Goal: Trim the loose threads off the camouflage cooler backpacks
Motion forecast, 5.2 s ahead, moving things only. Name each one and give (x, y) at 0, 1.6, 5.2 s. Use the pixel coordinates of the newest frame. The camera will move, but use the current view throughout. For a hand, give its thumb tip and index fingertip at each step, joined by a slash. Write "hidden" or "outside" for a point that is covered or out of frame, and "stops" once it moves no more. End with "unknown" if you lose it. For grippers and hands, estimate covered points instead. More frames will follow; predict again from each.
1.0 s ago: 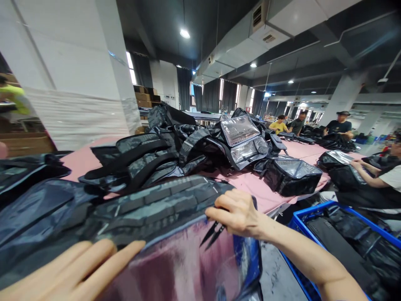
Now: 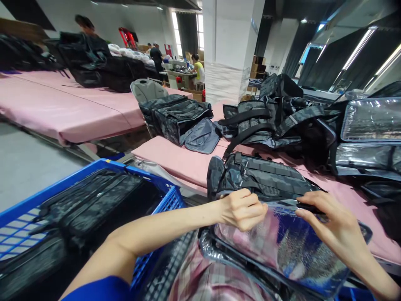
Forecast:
left hand: (265, 211)/(264, 209) (262, 220)/(260, 216) unknown
right hand: (299, 212)/(300, 204) (307, 206)/(305, 205) unknown

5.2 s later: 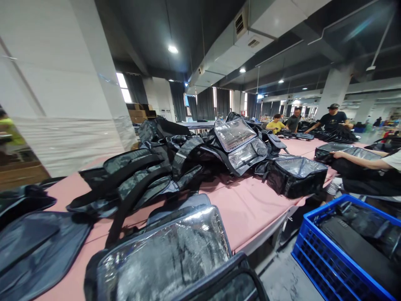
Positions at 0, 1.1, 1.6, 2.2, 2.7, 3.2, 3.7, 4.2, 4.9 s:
camouflage cooler backpack: hidden (179, 260) (166, 252) (171, 295) (179, 300) outside outside (180, 287) (182, 285)
black thread snips: hidden hidden (253, 250) (189, 257) (219, 264) (211, 277) (224, 212) (230, 196) (226, 201)

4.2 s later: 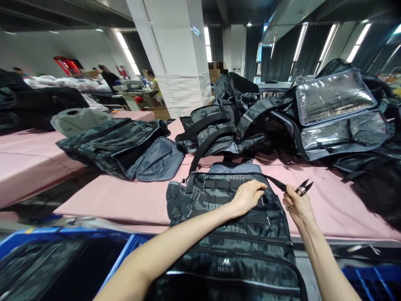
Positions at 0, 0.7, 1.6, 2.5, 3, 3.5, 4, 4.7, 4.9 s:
black thread snips: (302, 189) (292, 191) (288, 193) (288, 195) (293, 197) (293, 197) (295, 193) (292, 187) (284, 194)
left hand: (263, 190)/(269, 186) (273, 187)/(276, 187) (272, 189)/(270, 191) (271, 190)/(272, 190) (272, 191)/(272, 190) (272, 191)/(272, 191) (272, 185)/(272, 186) (270, 185)/(269, 187) (268, 190)/(270, 188)
right hand: (288, 183)/(291, 193) (286, 191)/(291, 188) (291, 195)/(291, 195) (288, 196)/(287, 198) (291, 198)/(290, 197) (290, 198)/(289, 197) (294, 193)/(293, 192) (287, 188)/(286, 189) (277, 194)/(276, 191)

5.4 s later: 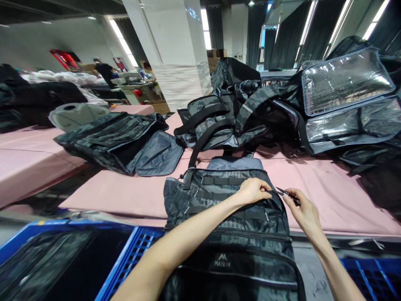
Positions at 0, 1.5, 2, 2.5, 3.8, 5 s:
camouflage cooler backpack: (229, 239) (229, 238) (233, 236) (226, 234) (216, 226) (217, 225)
black thread snips: (289, 195) (295, 189) (304, 203) hidden (209, 169) (208, 169)
left hand: (271, 197)/(270, 192) (270, 184)/(270, 184) (270, 191)/(279, 189) (186, 191)/(189, 179) (196, 177)/(201, 173) (195, 176)/(200, 171)
right hand: (283, 196)/(284, 192) (295, 192)/(294, 190) (302, 200)/(302, 198) unknown

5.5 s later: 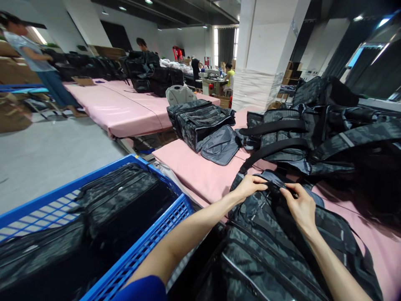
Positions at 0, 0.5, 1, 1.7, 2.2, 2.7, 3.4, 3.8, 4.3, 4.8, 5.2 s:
black thread snips: (285, 189) (281, 189) (281, 188) (277, 189) (277, 187) (276, 187) (287, 185) (280, 191) (274, 192) (270, 192) (270, 190)
left hand: (268, 189)/(271, 185) (268, 189)/(271, 185) (266, 186)/(270, 184) (265, 190)/(271, 187) (268, 187)/(268, 185) (269, 187)/(269, 186) (266, 187)/(271, 187) (261, 189)/(265, 185) (261, 192)/(261, 189) stops
right hand: (283, 186)/(285, 187) (281, 187)/(283, 187) (282, 188)/(284, 188) (277, 188)/(279, 187) (278, 189)/(280, 187) (276, 188)/(278, 186) (283, 183)/(281, 188) (267, 193)/(271, 198) (265, 193)/(269, 189) (271, 192)/(272, 188) (270, 193)/(271, 188)

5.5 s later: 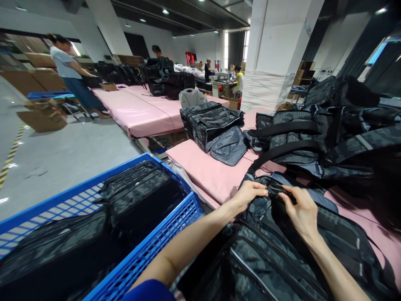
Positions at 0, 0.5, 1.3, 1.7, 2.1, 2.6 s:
black thread snips: (279, 191) (278, 193) (281, 193) (285, 191) (279, 192) (289, 187)
right hand: (281, 194)/(281, 189) (281, 194)/(280, 190) (277, 194)/(278, 191) (286, 193)/(286, 188) (281, 194)/(280, 190) (280, 185)/(282, 193)

